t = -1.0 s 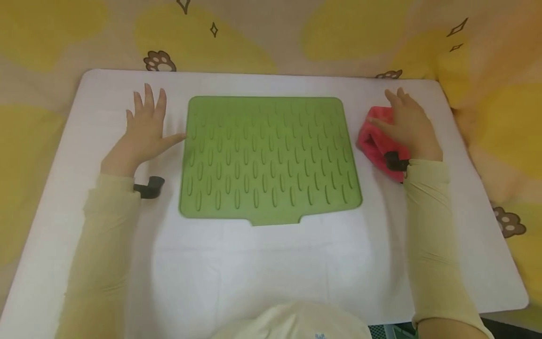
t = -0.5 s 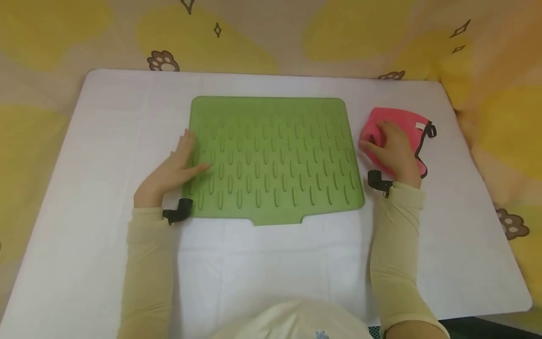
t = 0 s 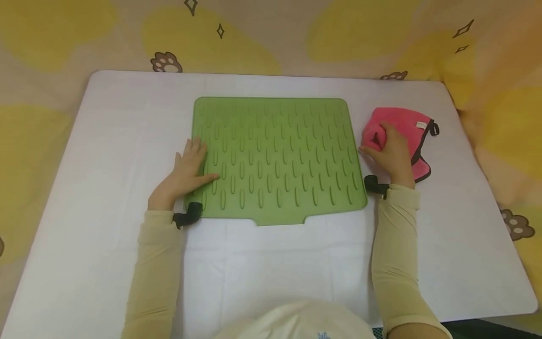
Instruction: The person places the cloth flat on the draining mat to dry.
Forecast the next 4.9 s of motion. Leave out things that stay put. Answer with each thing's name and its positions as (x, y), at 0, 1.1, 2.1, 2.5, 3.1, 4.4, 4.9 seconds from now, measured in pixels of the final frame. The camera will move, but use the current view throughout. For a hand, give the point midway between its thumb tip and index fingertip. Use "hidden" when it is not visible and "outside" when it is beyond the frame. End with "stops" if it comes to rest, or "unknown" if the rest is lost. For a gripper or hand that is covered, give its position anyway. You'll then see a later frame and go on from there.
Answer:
pink cloth with dark trim: (401, 137) (386, 135) (336, 135) (315, 140) (307, 141) (271, 172) (271, 172)
right hand: (368, 135) (386, 135) (357, 120) (333, 126) (324, 134) (284, 152) (270, 132)

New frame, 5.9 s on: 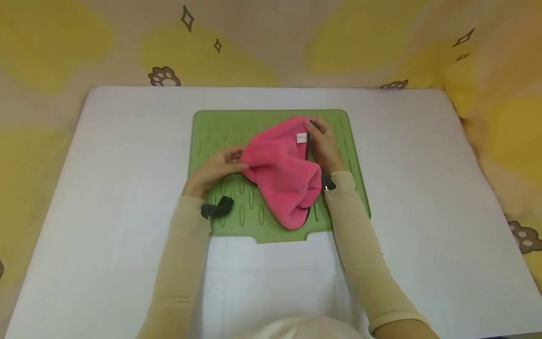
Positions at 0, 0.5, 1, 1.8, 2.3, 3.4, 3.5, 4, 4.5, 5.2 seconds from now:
pink cloth with dark trim: (283, 169) (282, 167) (287, 162) (276, 162) (278, 161) (273, 165) (272, 165) (270, 167) (269, 167) (266, 163)
left hand: (248, 157) (240, 151) (239, 147) (215, 137) (219, 145) (215, 140) (213, 140) (211, 139) (208, 137) (203, 133)
right hand: (301, 121) (306, 119) (333, 114) (323, 124) (328, 120) (317, 130) (316, 131) (313, 142) (315, 139) (320, 133)

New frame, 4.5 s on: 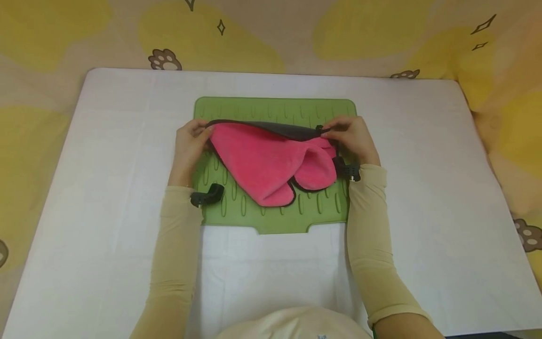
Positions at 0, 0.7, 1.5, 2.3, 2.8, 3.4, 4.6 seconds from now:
pink cloth with dark trim: (272, 158) (269, 154) (273, 145) (275, 143) stops
left hand: (210, 126) (205, 122) (209, 108) (208, 103) (208, 153) (223, 183) (218, 175)
right hand: (320, 131) (327, 124) (329, 103) (333, 98) (343, 137) (334, 168) (344, 158)

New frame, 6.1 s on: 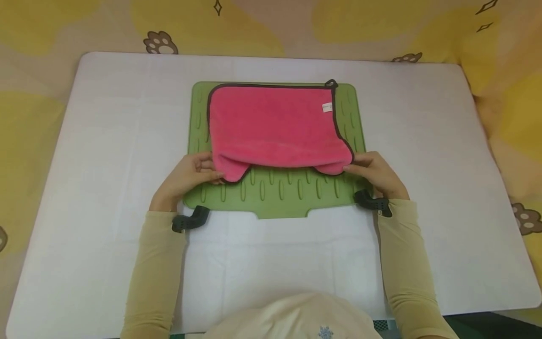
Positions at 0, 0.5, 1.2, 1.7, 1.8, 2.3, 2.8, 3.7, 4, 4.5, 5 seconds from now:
pink cloth with dark trim: (276, 129) (277, 135) (275, 144) (274, 145) (274, 145) (274, 146) (273, 146) (274, 145) stops
left hand: (220, 168) (216, 170) (203, 181) (203, 180) (204, 179) (206, 122) (209, 98) stops
right hand: (338, 165) (349, 162) (348, 182) (337, 153) (335, 146) (330, 102) (329, 93) (330, 84) (326, 90) stops

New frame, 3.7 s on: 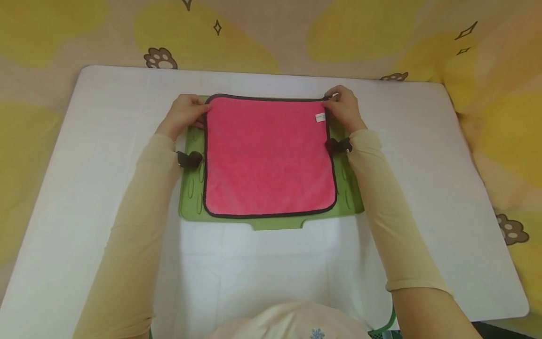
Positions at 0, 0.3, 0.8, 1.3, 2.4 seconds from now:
left hand: (206, 108) (205, 108) (205, 106) (205, 108) (205, 165)
right hand: (322, 99) (319, 105) (320, 101) (319, 103) (326, 149)

